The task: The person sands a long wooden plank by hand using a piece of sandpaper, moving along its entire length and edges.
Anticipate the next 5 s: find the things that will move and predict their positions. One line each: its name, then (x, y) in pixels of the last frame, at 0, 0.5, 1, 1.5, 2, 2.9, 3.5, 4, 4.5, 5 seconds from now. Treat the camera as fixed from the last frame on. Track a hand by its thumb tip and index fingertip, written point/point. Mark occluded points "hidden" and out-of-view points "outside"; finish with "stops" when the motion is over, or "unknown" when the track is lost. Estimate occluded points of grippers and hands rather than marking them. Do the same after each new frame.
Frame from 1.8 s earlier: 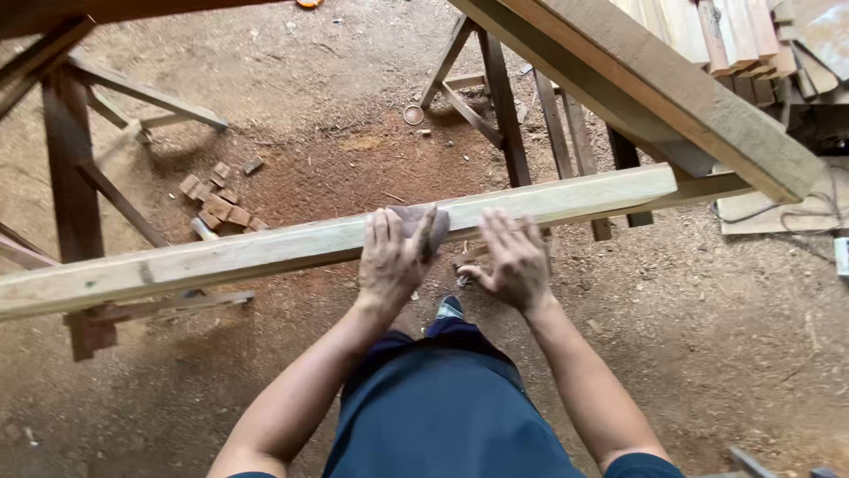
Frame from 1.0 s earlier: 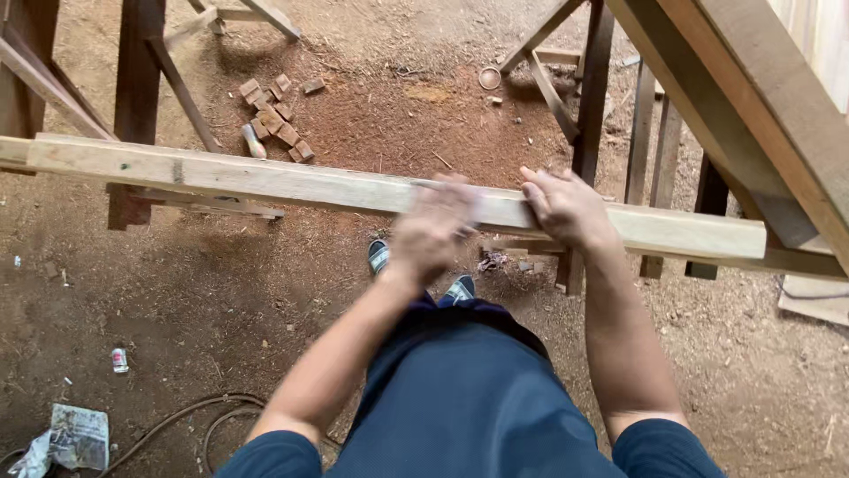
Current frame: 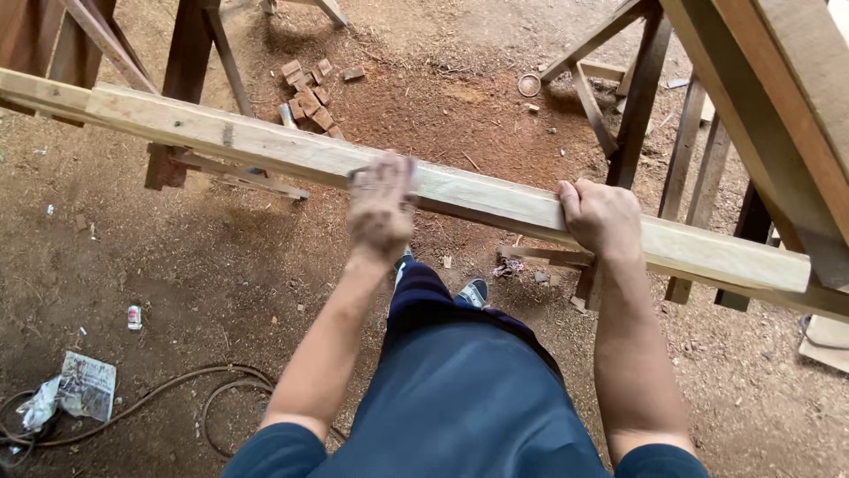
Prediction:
piece of sandpaper: (390, 174) (378, 157) (369, 150) (413, 174) (482, 199) (477, 194) (477, 199) (485, 202) (495, 193) (419, 167)
long pale wooden plank: (431, 189) (436, 186) (439, 185) (442, 193) (462, 199) (467, 196) (471, 197) (475, 199) (484, 194) (450, 191)
left hand: (416, 189)/(420, 160) (404, 167)/(398, 141) (391, 160)/(391, 136) (435, 191)/(440, 164) (482, 200)/(489, 189) (467, 204)/(477, 177) (458, 213)/(474, 183) (469, 211)/(492, 189) (478, 207)/(498, 182) (429, 178)/(436, 167)
right hand: (565, 184)/(575, 210) (553, 182)/(557, 205) (535, 191)/(549, 201) (554, 187)/(553, 196) (558, 177)/(556, 187) (533, 184)/(549, 181) (541, 178)/(545, 187) (544, 179)/(544, 186) (543, 179)/(546, 189) (528, 184)/(530, 180)

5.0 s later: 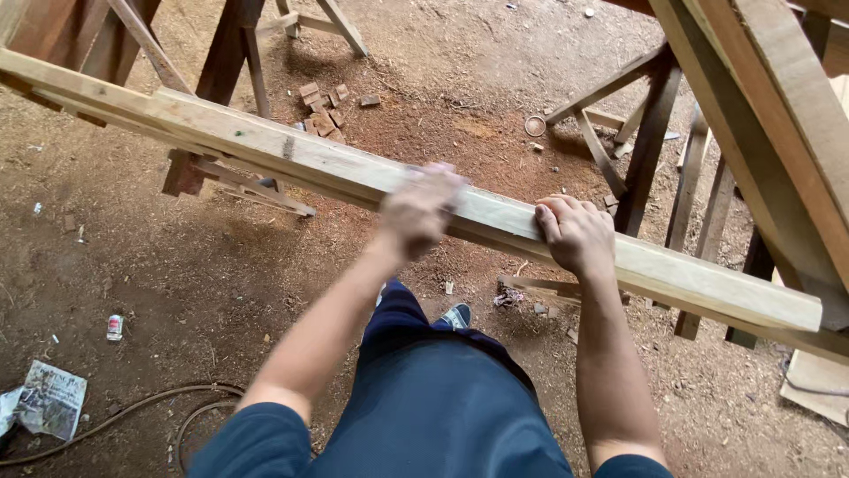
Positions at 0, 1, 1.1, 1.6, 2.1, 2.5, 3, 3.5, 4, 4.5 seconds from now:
piece of sandpaper: (440, 183) (352, 142) (406, 165) (319, 145) (245, 129) (127, 102) (199, 93) (190, 110) (194, 94) (180, 99)
long pale wooden plank: (467, 208) (483, 212) (485, 214) (482, 221) (460, 214) (452, 209) (469, 207) (472, 212) (468, 209) (465, 219)
left hand: (450, 194)/(456, 185) (376, 150)/(377, 137) (413, 171)/(423, 158) (332, 144)/(335, 140) (265, 137)/(272, 125) (122, 116)/(149, 100) (183, 100)/(210, 110) (185, 114)/(199, 99) (185, 107)/(200, 93) (173, 105)/(190, 88)
right hand: (543, 207)/(543, 203) (556, 207)/(555, 202) (557, 208)/(557, 201) (546, 206)/(552, 193) (441, 182)/(456, 172) (420, 164)/(470, 146) (270, 194)/(293, 142) (284, 163)/(240, 133) (266, 192)/(239, 153) (277, 240)/(300, 199)

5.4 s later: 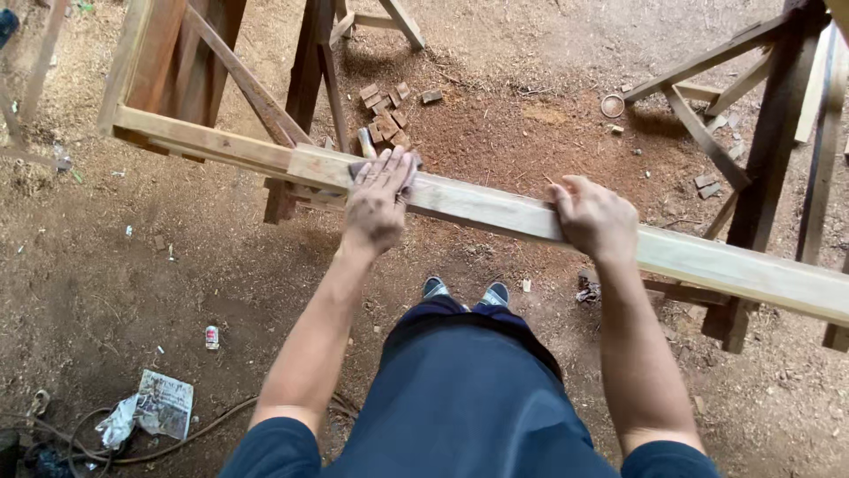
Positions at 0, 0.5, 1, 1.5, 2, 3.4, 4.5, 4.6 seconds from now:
piece of sandpaper: (394, 167) (411, 176) (384, 165) (360, 159) (347, 164) (385, 155) (414, 164) (408, 173)
long pale wooden plank: (604, 240) (605, 232) (607, 225) (593, 220) (586, 231) (597, 221) (613, 210) (616, 214)
left hand: (411, 176)/(422, 151) (432, 174)/(435, 157) (405, 164)/(402, 160) (376, 166)/(381, 155) (366, 164)/(381, 160) (386, 153)/(401, 143) (417, 179)/(426, 154) (406, 189)/(427, 156)
right hand: (559, 181)/(565, 178) (559, 181)/(563, 174) (566, 186)/(559, 186) (563, 181)/(559, 187) (551, 193)/(548, 192) (544, 198)/(553, 184) (558, 186)/(567, 173) (558, 189)/(567, 174)

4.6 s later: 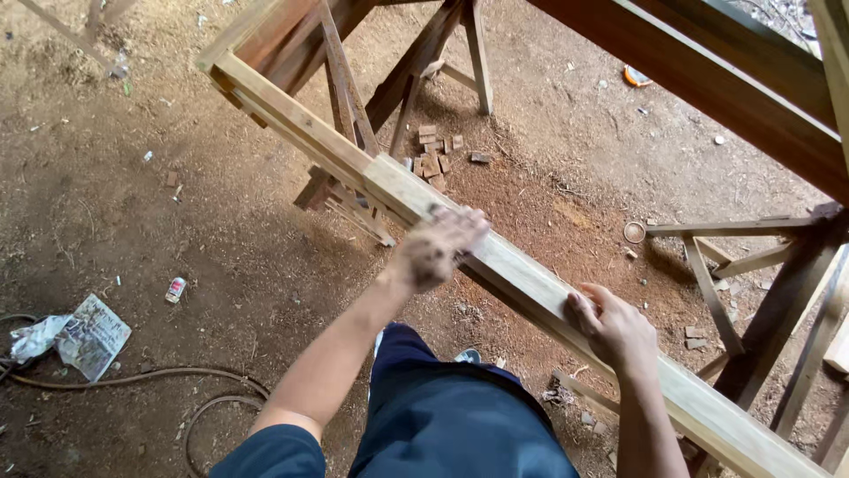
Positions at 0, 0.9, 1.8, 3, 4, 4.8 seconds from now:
piece of sandpaper: (460, 226) (410, 187) (385, 180) (379, 211) (425, 173) (468, 230)
long pale wooden plank: (606, 340) (569, 322) (570, 309) (563, 301) (586, 338) (593, 337)
left hand: (451, 238)/(484, 220) (414, 196)/(433, 176) (385, 190)/(390, 159) (369, 219)/(383, 187) (427, 177)/(442, 169) (477, 248)/(502, 231)
right hand: (575, 298)/(586, 287) (481, 213)/(489, 217) (476, 213)/(491, 241) (474, 206)/(493, 243) (500, 211)/(495, 241) (527, 213)/(525, 191)

